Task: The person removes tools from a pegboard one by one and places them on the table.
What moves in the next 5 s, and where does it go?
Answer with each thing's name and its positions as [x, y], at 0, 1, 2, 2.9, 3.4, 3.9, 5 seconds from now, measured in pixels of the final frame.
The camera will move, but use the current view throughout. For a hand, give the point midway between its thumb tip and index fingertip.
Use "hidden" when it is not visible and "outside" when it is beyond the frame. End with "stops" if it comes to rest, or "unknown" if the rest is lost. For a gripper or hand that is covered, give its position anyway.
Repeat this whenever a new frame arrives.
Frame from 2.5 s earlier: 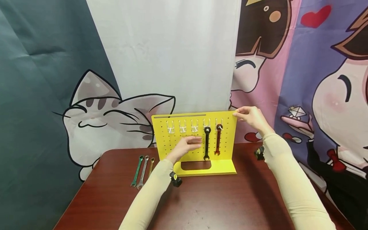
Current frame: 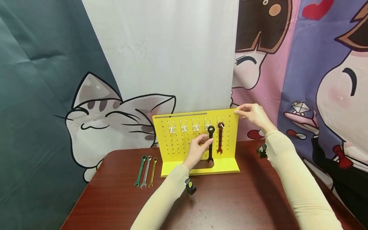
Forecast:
black wrench: [210, 143] [205, 135] [168, 125] [130, 132] [128, 145] [131, 157] [132, 169]
left hand: [212, 138] [206, 127] [166, 113] [127, 120] [127, 135] [131, 148] [132, 161]

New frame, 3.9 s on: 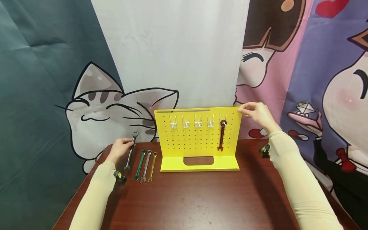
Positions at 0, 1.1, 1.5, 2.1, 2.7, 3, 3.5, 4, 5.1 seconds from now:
black wrench: [131, 151] [132, 163] [132, 164] [133, 165] [134, 165] [134, 164] [135, 165] stops
left hand: [131, 142] [132, 155] [132, 157] [133, 158] [134, 159] [134, 159] [134, 159] [134, 159] [146, 146]

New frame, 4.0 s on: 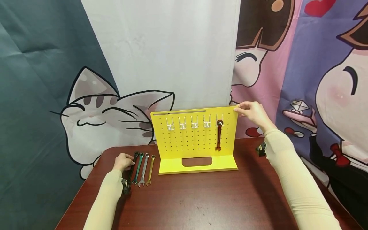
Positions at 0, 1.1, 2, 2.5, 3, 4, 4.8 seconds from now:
red wrench: [219, 135] [219, 135] [219, 135] [219, 135] [219, 135] [220, 141] [223, 143]
left hand: [132, 162] [144, 149] [190, 143] [205, 140] [215, 136] [222, 136] [226, 139]

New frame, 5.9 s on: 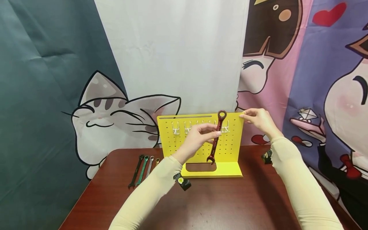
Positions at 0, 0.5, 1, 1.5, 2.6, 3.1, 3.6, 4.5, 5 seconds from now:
red wrench: [216, 137] [192, 126] [169, 121] [145, 122] [125, 135] [126, 145] [127, 155] [128, 166] [128, 168]
left hand: [220, 132] [195, 120] [170, 113] [146, 114] [124, 127] [125, 138] [126, 149] [128, 161] [128, 164]

